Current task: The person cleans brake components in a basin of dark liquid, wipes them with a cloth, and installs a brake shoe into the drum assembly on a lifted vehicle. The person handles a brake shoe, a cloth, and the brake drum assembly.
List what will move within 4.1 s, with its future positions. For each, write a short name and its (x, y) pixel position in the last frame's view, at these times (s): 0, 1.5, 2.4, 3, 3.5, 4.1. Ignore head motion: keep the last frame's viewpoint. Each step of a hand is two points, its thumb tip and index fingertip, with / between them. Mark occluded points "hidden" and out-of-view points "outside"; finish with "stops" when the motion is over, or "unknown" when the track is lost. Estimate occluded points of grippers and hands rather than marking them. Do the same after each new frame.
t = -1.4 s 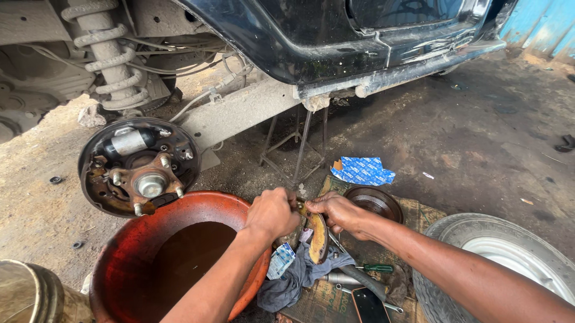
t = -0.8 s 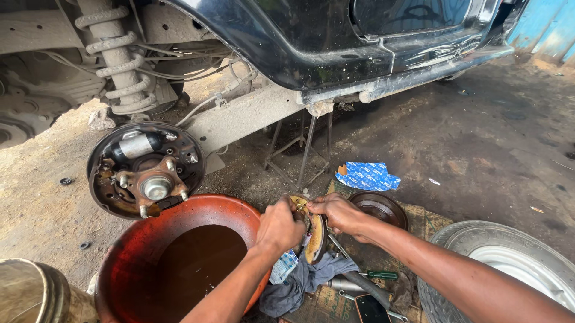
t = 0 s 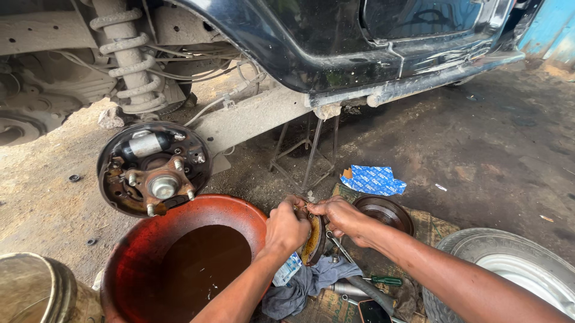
curved yellow brake shoe: (316, 230) (319, 232) (328, 224) (323, 232) (325, 234) (328, 236)
left hand: (299, 217)/(299, 206) (300, 217)/(294, 220) (301, 212)/(301, 215) (300, 216)/(301, 215) (301, 216)/(299, 219) (295, 220)/(298, 223)
right hand: (311, 205)/(309, 217) (310, 215)/(316, 209) (318, 203)/(317, 215) (312, 207)/(321, 215) (310, 210)/(313, 212) (313, 214)/(320, 230)

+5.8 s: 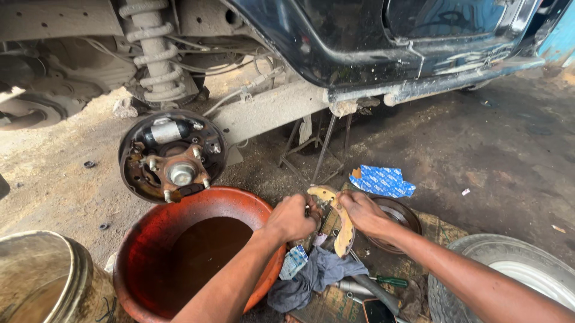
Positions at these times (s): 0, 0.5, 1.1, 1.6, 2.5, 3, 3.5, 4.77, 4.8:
curved yellow brake shoe: (344, 218) (341, 221) (341, 205) (344, 199) (351, 204) (345, 204) (344, 215) (341, 220) (340, 221)
left hand: (315, 214)/(312, 214) (319, 216)/(312, 216) (309, 216)/(304, 214) (314, 218)/(310, 214) (327, 202)/(326, 216) (320, 201)/(306, 204) (317, 204)/(305, 209) (323, 213)/(309, 217) (322, 212)/(305, 215)
right hand: (342, 196)/(337, 201) (334, 204)/(334, 206) (334, 212)/(344, 204) (334, 202)/(344, 188) (339, 204)/(345, 198) (335, 205)/(340, 198) (338, 212)/(339, 205) (350, 230)/(354, 233) (350, 229)/(353, 233)

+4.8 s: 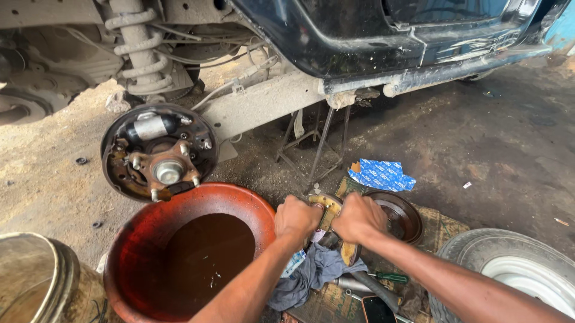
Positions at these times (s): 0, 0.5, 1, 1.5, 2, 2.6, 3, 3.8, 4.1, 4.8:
metal brake adjuster strut with spring: hidden hidden (302, 226) (294, 232) (286, 240) (285, 241) (284, 240) (280, 233) (286, 227) (296, 210)
left hand: (319, 204)/(302, 207) (319, 199)/(316, 205) (316, 193)/(319, 207) (315, 196)/(318, 208) (314, 197)/(318, 214) (312, 206)/(313, 215) (314, 212)/(312, 210) (289, 221)/(288, 209) (300, 221)/(285, 203) (302, 211)/(290, 179)
right hand: (347, 222)/(351, 226) (343, 226)/(347, 223) (341, 224)/(346, 221) (335, 225)/(340, 220) (331, 227)/(336, 222) (329, 231)/(335, 225) (329, 229)/(335, 225) (335, 226)/(336, 219) (336, 222)/(344, 218) (331, 227)/(334, 219)

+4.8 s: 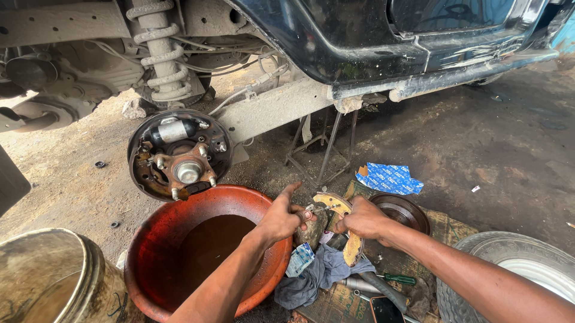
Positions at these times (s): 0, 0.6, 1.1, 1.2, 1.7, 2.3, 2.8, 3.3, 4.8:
curved yellow brake shoe: (346, 215) (344, 218) (339, 223) (340, 220) (336, 210) (305, 152) (277, 136) (256, 139) (234, 143)
metal brake adjuster strut with spring: (305, 213) (311, 210) (311, 213) (311, 212) (300, 206) (263, 142) (237, 135) (219, 141) (194, 150)
left hand: (311, 214)/(298, 183) (308, 222)/(304, 177) (313, 222)/(303, 177) (316, 224)/(303, 185) (293, 219)/(293, 211) (244, 159)/(248, 137) (150, 159)/(131, 155) (139, 180)/(141, 189) (147, 178)/(143, 192)
right hand: (339, 230)/(342, 222) (341, 234)/(345, 228) (335, 236)/(343, 227) (334, 235)/(344, 232) (332, 223)/(337, 215) (279, 151)/(297, 160) (251, 140)/(274, 135) (236, 144)/(253, 141) (226, 152)/(235, 136)

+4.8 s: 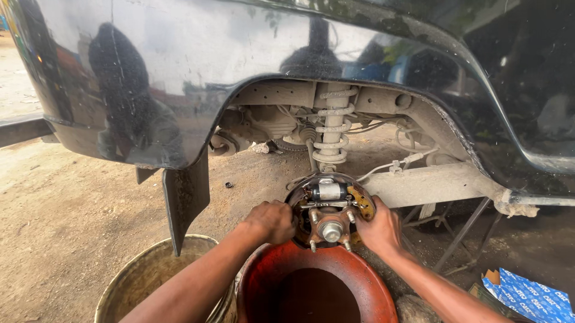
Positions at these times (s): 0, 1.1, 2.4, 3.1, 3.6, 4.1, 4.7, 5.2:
left hand: (287, 221)/(281, 231) (295, 212)/(284, 226) (289, 219)/(284, 211) (297, 209)/(286, 228) (290, 214)/(284, 229) (289, 227)/(280, 231) (284, 229)/(277, 243) (284, 228)/(280, 243)
right hand: (358, 216)/(368, 202) (363, 224)/(379, 198) (362, 226)/(378, 195) (351, 199)/(365, 193) (353, 200)/(367, 193) (353, 200)/(365, 198) (354, 202)/(367, 194) (352, 202)/(364, 192)

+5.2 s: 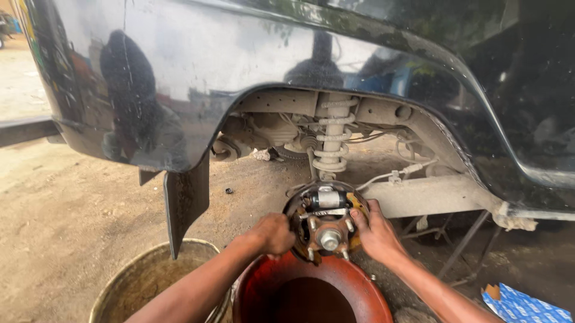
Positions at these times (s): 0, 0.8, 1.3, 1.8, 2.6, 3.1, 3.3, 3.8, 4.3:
left hand: (285, 234)/(281, 250) (290, 228)/(284, 243) (297, 229)/(286, 229) (299, 224)/(287, 232) (294, 224)/(282, 230) (299, 223)/(286, 220) (297, 223)/(285, 222) (300, 226)/(287, 228) (300, 224)/(292, 227)
right hand: (353, 210)/(366, 199) (354, 214)/(353, 213) (354, 214)/(353, 211) (358, 213)/(367, 205) (355, 212)/(364, 207) (363, 216)/(366, 212) (364, 221)/(363, 206) (368, 232)/(378, 221) (372, 228)/(378, 213)

